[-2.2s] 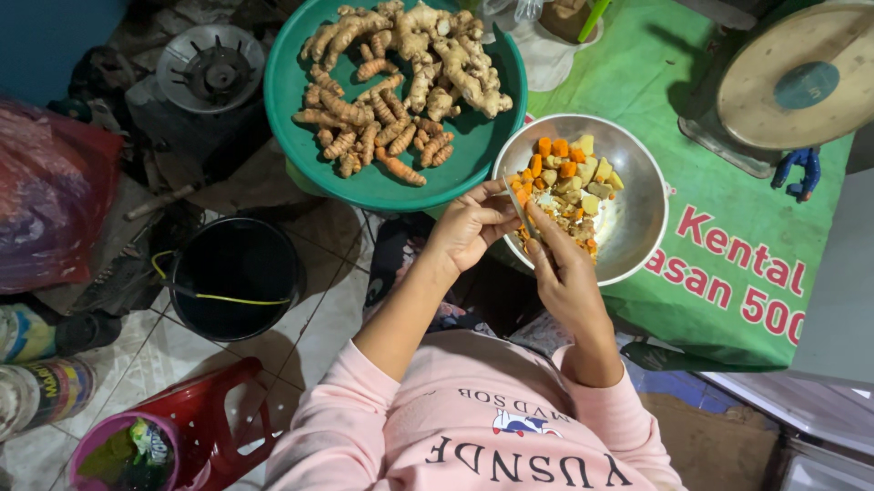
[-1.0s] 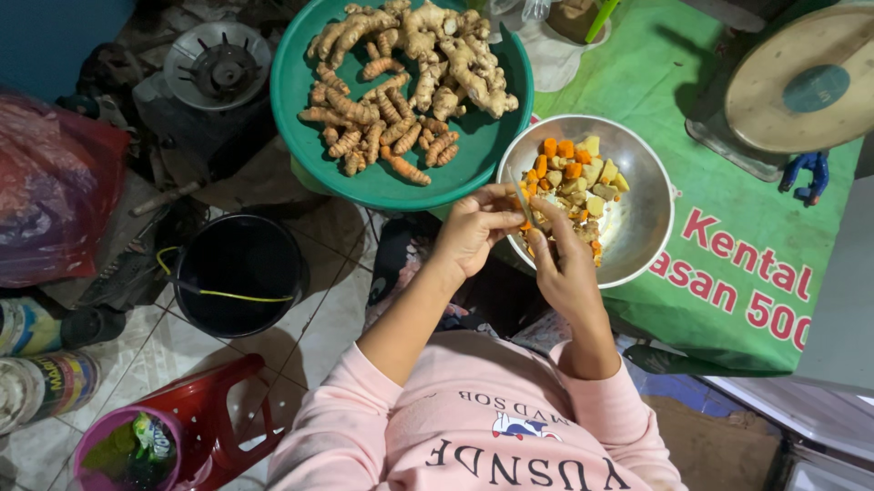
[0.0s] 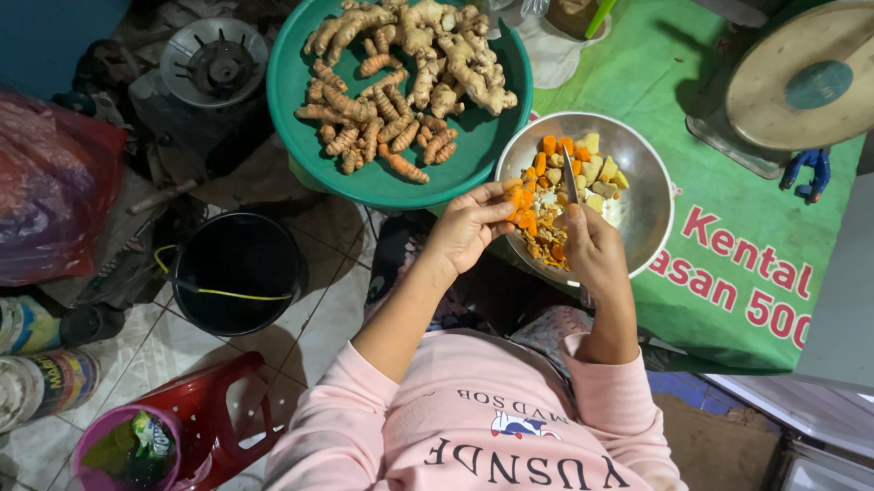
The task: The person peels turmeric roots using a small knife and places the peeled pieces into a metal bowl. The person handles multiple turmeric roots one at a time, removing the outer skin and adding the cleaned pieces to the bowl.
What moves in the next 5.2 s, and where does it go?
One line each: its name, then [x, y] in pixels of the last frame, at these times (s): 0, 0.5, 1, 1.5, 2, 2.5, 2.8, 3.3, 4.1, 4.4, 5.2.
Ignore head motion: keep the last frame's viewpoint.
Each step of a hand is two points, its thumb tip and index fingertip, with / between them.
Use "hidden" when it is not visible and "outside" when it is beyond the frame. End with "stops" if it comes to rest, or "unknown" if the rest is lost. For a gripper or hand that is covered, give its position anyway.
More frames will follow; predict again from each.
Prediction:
small knife: [572, 194] [567, 203] [518, 210] [518, 211] [532, 215] [563, 208] [529, 209] [529, 208] [531, 209] [545, 201] [553, 204]
peeled orange turmeric piece: [516, 198] [516, 196] [517, 196] [514, 195] [521, 204] [521, 200] [522, 214] [520, 209] stops
left hand: [507, 204]/[514, 186] [506, 203]/[512, 182] [503, 213]/[511, 187] [500, 211]/[505, 187] [517, 217]/[520, 197] [517, 212]/[521, 191] [514, 217]/[520, 200] [520, 220]/[522, 203] [523, 219]/[522, 198] stops
right hand: [570, 205]/[555, 217] [559, 206]/[565, 183] [522, 229]/[526, 192] [521, 226]/[522, 192] [530, 217]/[536, 195] [556, 217]/[564, 183] [534, 231]/[540, 193] [532, 225]/[539, 201] [532, 218]/[536, 199] [553, 211]/[545, 200] [559, 218]/[553, 197]

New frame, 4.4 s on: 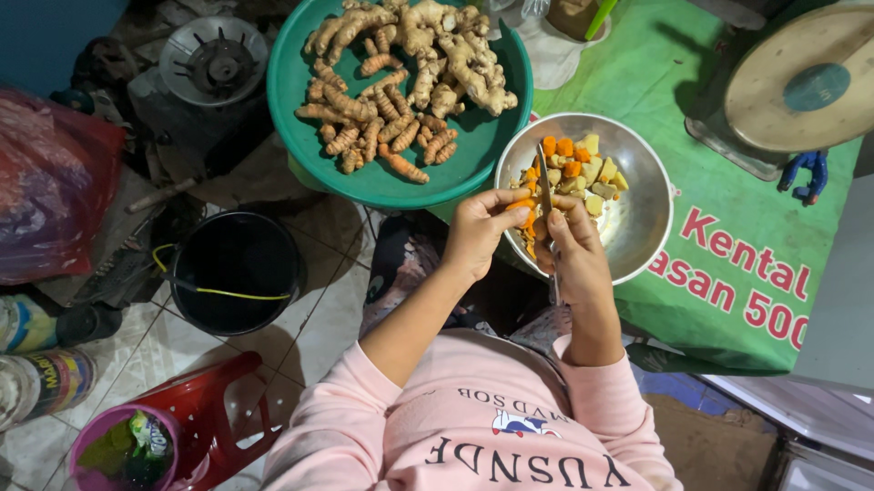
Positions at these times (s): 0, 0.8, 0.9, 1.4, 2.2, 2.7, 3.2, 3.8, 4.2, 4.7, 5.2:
small knife: [548, 202] [555, 205] [553, 207] [557, 209] [616, 219] [580, 225] [568, 227] [608, 172] [613, 201] [559, 200] [547, 200]
small brown turmeric root: hidden hidden hidden hidden hidden hidden hidden [553, 197] [537, 191] [519, 174] [523, 174]
left hand: [526, 213]/[527, 197] [527, 216]/[526, 200] [527, 212]/[525, 199] [526, 215]/[524, 203] [547, 266]/[538, 262] [522, 230]/[521, 209] [533, 244]/[529, 228] [550, 233]/[550, 236] [549, 197]/[556, 176] [520, 182]/[524, 167] [517, 180]/[522, 161]
right hand: [555, 212]/[547, 201] [561, 218]/[555, 197] [557, 220]/[556, 196] [564, 218]/[551, 205] [597, 235]/[604, 223] [585, 236]/[577, 202] [561, 252]/[574, 214] [592, 191]/[589, 181] [596, 199]/[615, 177] [554, 212]/[562, 185] [552, 211]/[547, 183]

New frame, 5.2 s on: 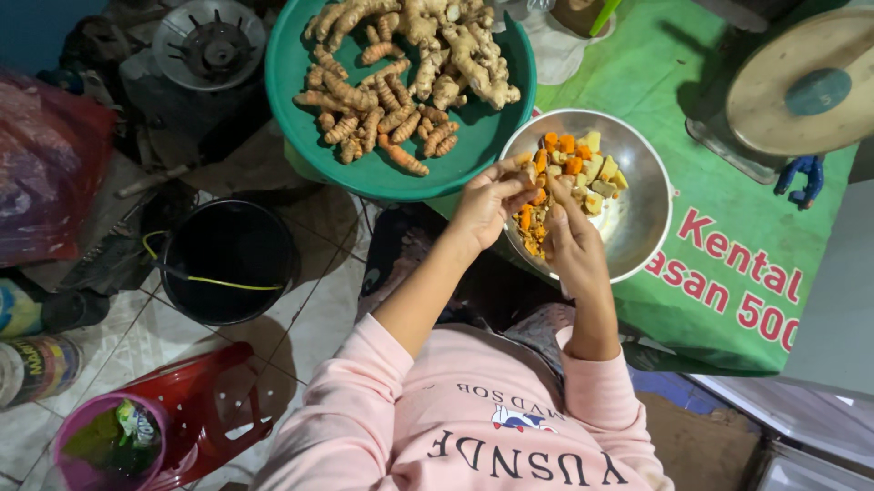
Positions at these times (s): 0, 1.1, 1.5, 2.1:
small knife: [550, 199] [529, 199] [532, 199] [542, 208]
right hand: [555, 210]/[551, 182] [531, 221]/[536, 183] [533, 215]/[539, 189] [538, 216]/[541, 190]

